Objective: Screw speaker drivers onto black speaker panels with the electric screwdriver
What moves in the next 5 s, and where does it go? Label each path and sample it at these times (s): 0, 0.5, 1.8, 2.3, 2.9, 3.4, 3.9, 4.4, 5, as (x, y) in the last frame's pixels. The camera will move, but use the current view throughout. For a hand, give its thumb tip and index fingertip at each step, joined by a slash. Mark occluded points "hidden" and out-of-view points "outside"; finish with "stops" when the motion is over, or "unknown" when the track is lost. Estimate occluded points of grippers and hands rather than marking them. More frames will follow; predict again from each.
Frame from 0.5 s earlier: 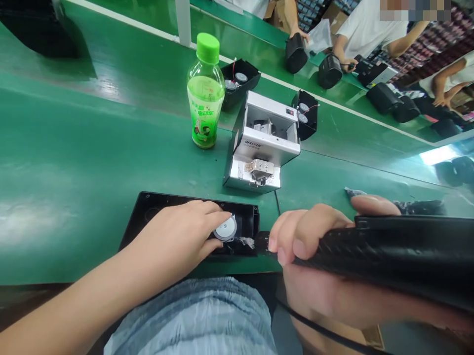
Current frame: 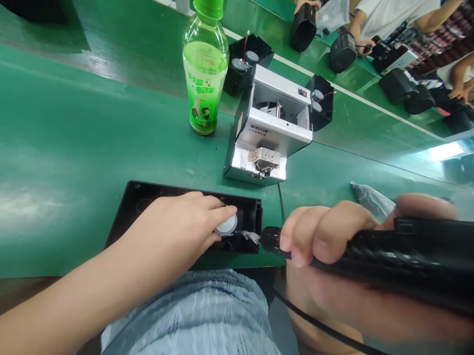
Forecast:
black electric screwdriver: (378, 251) hidden (431, 268) hidden hidden hidden hidden hidden hidden
left hand: (211, 231)/(230, 215) (216, 231)/(223, 238) (226, 220)/(232, 217) (229, 232)/(245, 220) (262, 248)/(271, 254) (276, 122)/(272, 135) (289, 187)/(296, 204) (286, 222)/(285, 245) (276, 129)/(272, 134)

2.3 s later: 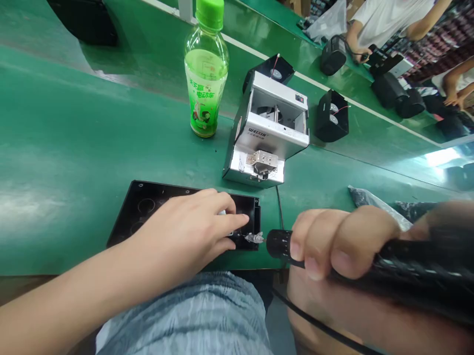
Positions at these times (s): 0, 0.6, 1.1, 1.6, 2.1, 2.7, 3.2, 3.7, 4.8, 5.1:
black electric screwdriver: (450, 278) outside hidden hidden hidden hidden hidden (453, 87) (329, 245) (324, 242)
left hand: (227, 234)/(243, 222) (259, 249)/(268, 255) (274, 127)/(270, 140) (286, 190)/(292, 206) (282, 223)/(282, 247) (273, 134)/(270, 139) (215, 215)/(223, 213) (209, 231)/(226, 214) (215, 229)/(226, 220) (214, 230)/(227, 219)

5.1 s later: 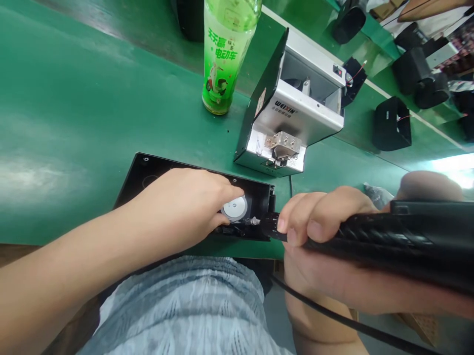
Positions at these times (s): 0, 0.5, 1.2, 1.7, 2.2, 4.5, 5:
left hand: (221, 215)/(235, 204) (219, 216)/(234, 204) (207, 210)/(217, 197) (222, 242)/(231, 227) (218, 244)/(232, 234) (235, 246)/(244, 234) (186, 227)/(156, 145)

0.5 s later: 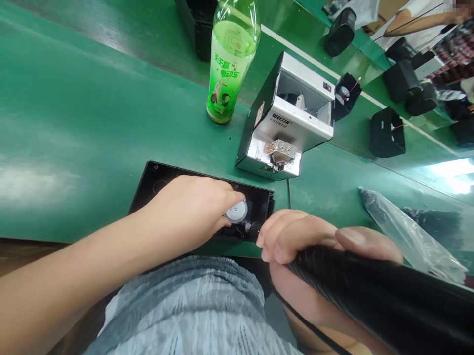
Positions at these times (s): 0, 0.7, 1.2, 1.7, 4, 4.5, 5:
black electric screwdriver: (374, 296) hidden outside (332, 125) hidden outside hidden
black speaker panel: (204, 202) (204, 202) (204, 202) (204, 202) (204, 202) (204, 202) (219, 200)
silver speaker driver with red wire: (236, 209) (230, 206) (228, 205) (228, 206) (241, 208) stops
left hand: (222, 216)/(236, 205) (211, 211)/(220, 198) (225, 239)/(233, 226) (221, 241)/(234, 232) (237, 243)/(245, 233) (192, 225)/(168, 150) (196, 223)/(184, 158)

